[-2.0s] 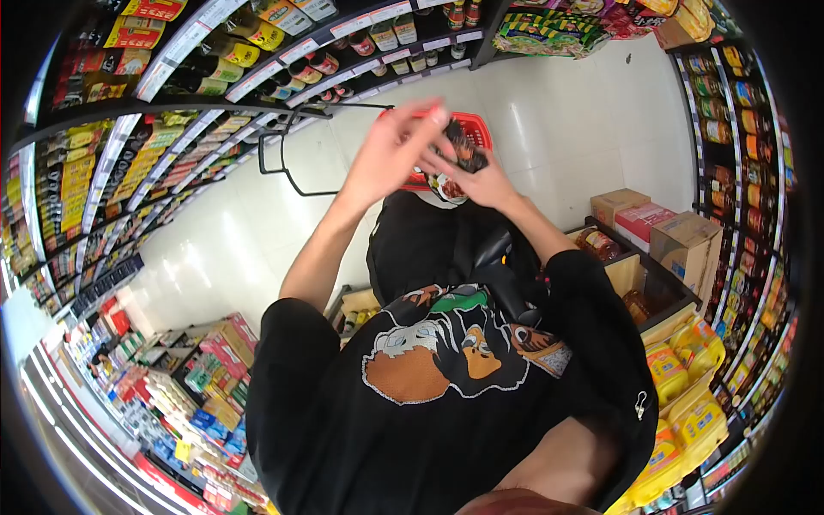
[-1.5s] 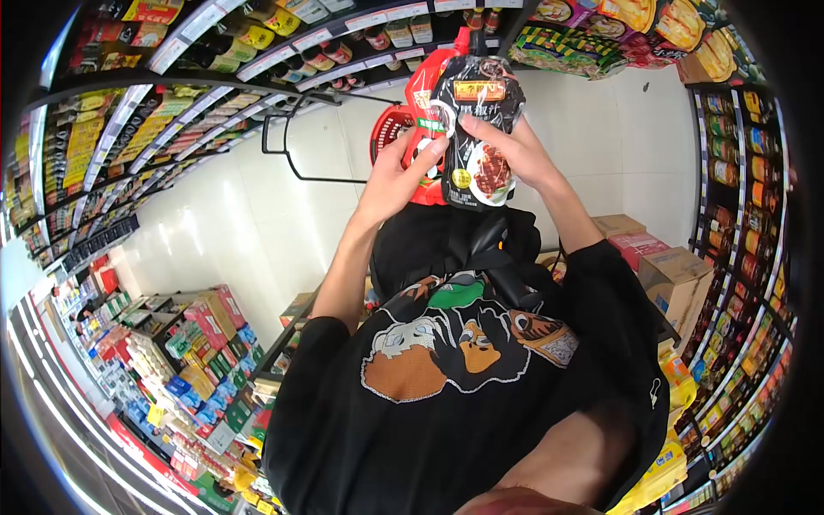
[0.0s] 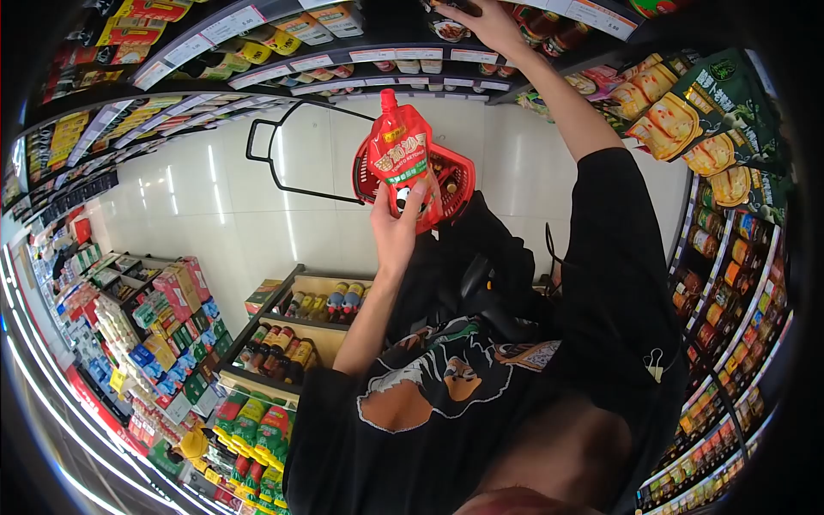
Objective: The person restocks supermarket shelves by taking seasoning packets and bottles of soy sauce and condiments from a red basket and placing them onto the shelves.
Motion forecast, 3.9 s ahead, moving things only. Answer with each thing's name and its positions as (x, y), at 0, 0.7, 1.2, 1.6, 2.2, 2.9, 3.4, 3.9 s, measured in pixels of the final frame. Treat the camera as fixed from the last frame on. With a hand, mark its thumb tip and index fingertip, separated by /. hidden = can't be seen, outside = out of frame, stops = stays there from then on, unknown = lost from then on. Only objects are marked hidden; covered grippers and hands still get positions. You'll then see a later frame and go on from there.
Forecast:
red ketchup pouch: (402, 157) (397, 162) (411, 169) (469, 157) (506, 47) (485, 19) stops
left hand: (420, 186)/(411, 173) (412, 190)/(404, 176) (406, 184)/(412, 183) (458, 169)/(459, 158) (467, 97)/(453, 75) outside outside outside
right hand: (438, 8)/outside (432, 4)/outside (470, 20)/(467, 14) (482, 123)/(478, 115) (519, 47)/(516, 42) (500, 0)/outside (501, 5)/outside (496, 0)/outside

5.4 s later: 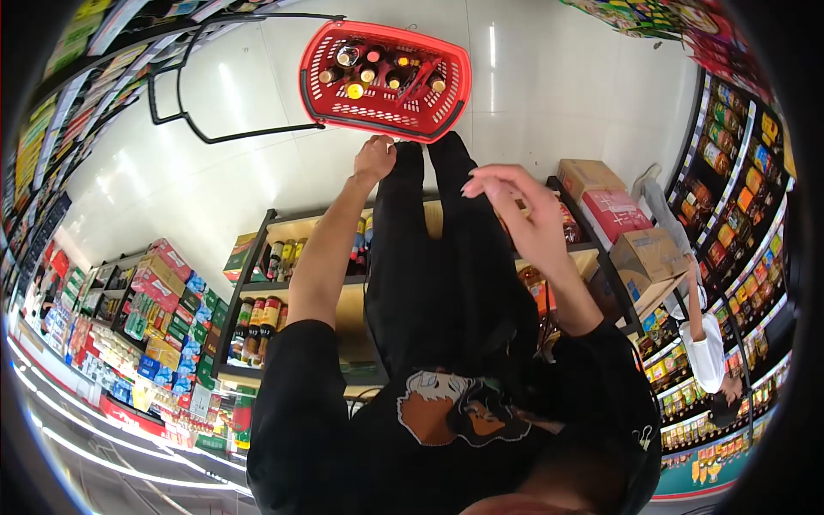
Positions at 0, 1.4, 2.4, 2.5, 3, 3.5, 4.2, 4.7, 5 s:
red and purple seasoning packet: (418, 84) (432, 97) outside hidden hidden hidden hidden hidden hidden
red crayfish seasoning packet: (403, 90) (414, 97) outside outside hidden hidden hidden hidden hidden
left hand: (391, 148)/(389, 144) (395, 131)/(387, 133) outside outside (724, 289)/(712, 217) (779, 280)/(764, 199) unknown
right hand: (491, 184)/(479, 176) (485, 165)/(484, 153) (533, 493)/(504, 442) (651, 486)/(657, 433) unknown

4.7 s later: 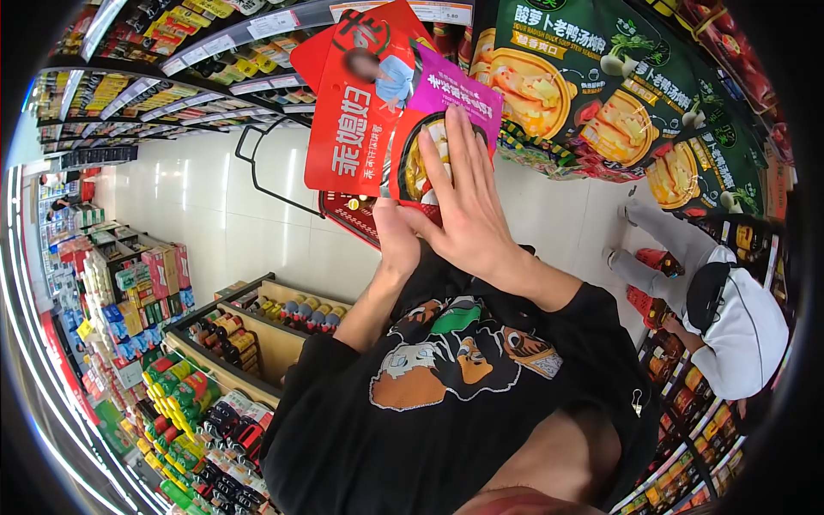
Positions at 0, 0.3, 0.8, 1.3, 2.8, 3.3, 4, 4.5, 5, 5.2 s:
red and purple seasoning packet: (402, 122) (405, 118) (445, 129) (533, 106) (571, 104) (568, 63) (587, 57) stops
red crayfish seasoning packet: (315, 58) (398, 220) (393, 163) (389, 116) (431, 114) (433, 112) (503, 119) (605, 138) (658, 162) (686, 164)
left hand: (378, 184)/(401, 153) (369, 165)/(378, 150) (386, 142)/(405, 139) (357, 159)/(379, 151) (386, 168)/(409, 166) (387, 169)/(410, 165) (420, 156)/(443, 151) (518, 229)/(523, 188) (544, 167)/(519, 104) (624, 151)/(615, 117)
right hand: (411, 211)/(425, 130) (479, 173)/(504, 106) (521, 128)/(488, 135) (594, 142)/(567, 143) (628, 130)/(603, 127) (623, 85)/(598, 84) (606, 110)/(629, 90) (519, 249)/(572, 149) (651, 159)/(644, 143) (677, 160)/(671, 144)

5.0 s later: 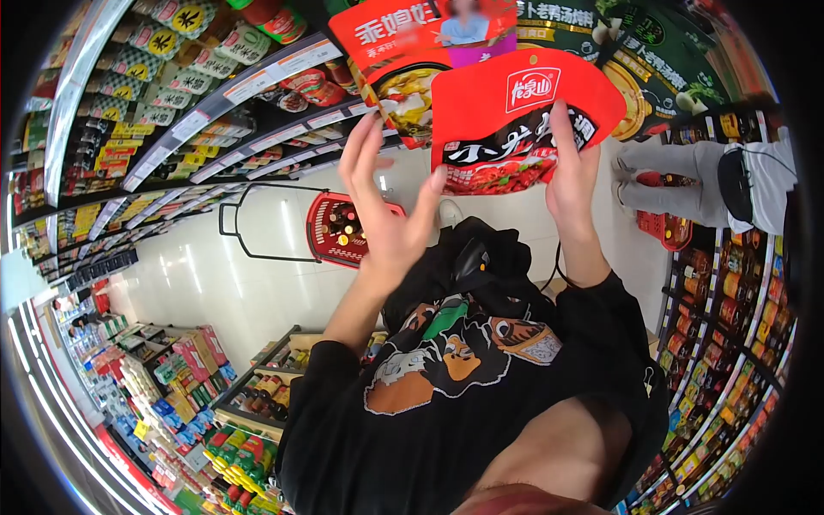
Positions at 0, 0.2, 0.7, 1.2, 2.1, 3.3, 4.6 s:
red crayfish seasoning packet: (521, 125) (552, 107) (582, 74) (561, 45) (563, 33) (556, 75) (556, 75)
left hand: (439, 171)/(377, 129) (513, 116)/(494, 83) (545, 53)/(533, 63) (529, 33)/(505, 11) (540, 74)/(550, 28) (351, 274)/(354, 269) (369, 230)/(368, 241)
right hand: (559, 105)/(549, 89) (594, 90)/(584, 74) (624, 62)/(613, 57) (598, 20)/(588, 17) (559, 39)/(579, 4) (318, 247)/(311, 248) (371, 246)/(366, 246)

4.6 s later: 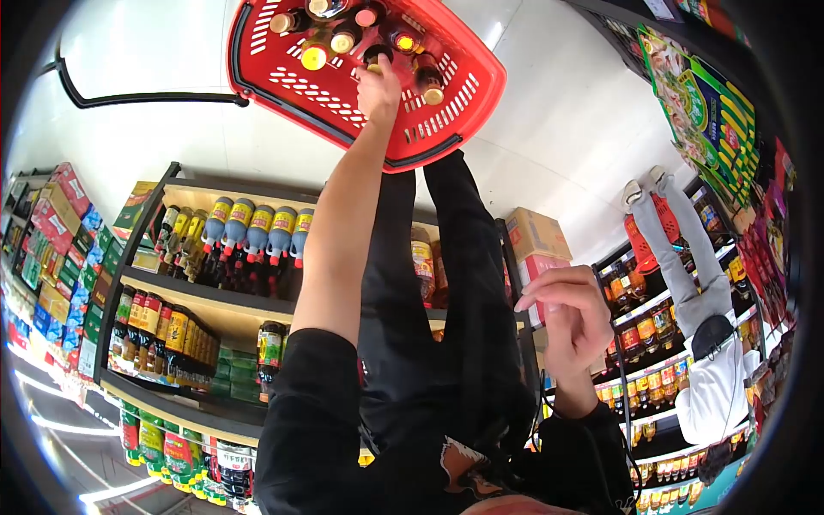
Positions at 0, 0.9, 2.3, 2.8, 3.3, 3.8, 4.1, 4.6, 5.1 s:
amber bottle with yellow cap and handle: (408, 41) (408, 41) (414, 298) outside hidden hidden hidden hidden hidden
left hand: (386, 58)/(364, 72) (399, 65)/(371, 56) (317, 389)/(290, 302) unknown
right hand: (549, 294)/(538, 290) (557, 289)/(548, 284) (543, 399)/(564, 356) unknown

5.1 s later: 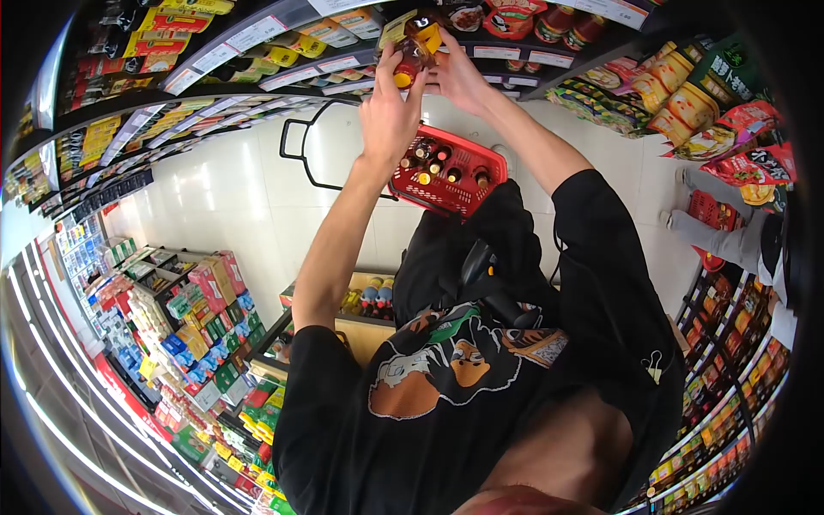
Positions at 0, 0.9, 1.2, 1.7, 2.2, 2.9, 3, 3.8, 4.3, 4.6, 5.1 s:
amber bottle with yellow cap and handle: (415, 44) (410, 21) (413, 16) (416, 13) (426, 12) (416, 15) (413, 15) (410, 8) stops
left hand: (424, 78)/(398, 58) (416, 36)/(389, 26) (419, 22)/(393, 14) (413, 8)/(395, 11) (403, 2)/(397, 2) outside (389, 2)/outside (427, 15)/outside (445, 2)/(435, 1) outside (439, 49)/(428, 30)
right hand: (440, 30)/(407, 47) (432, 23)/(421, 38) (447, 9)/outside outside outside (461, 3)/outside (460, 7)/outside (500, 14)/outside outside outside (527, 26)/(533, 8)

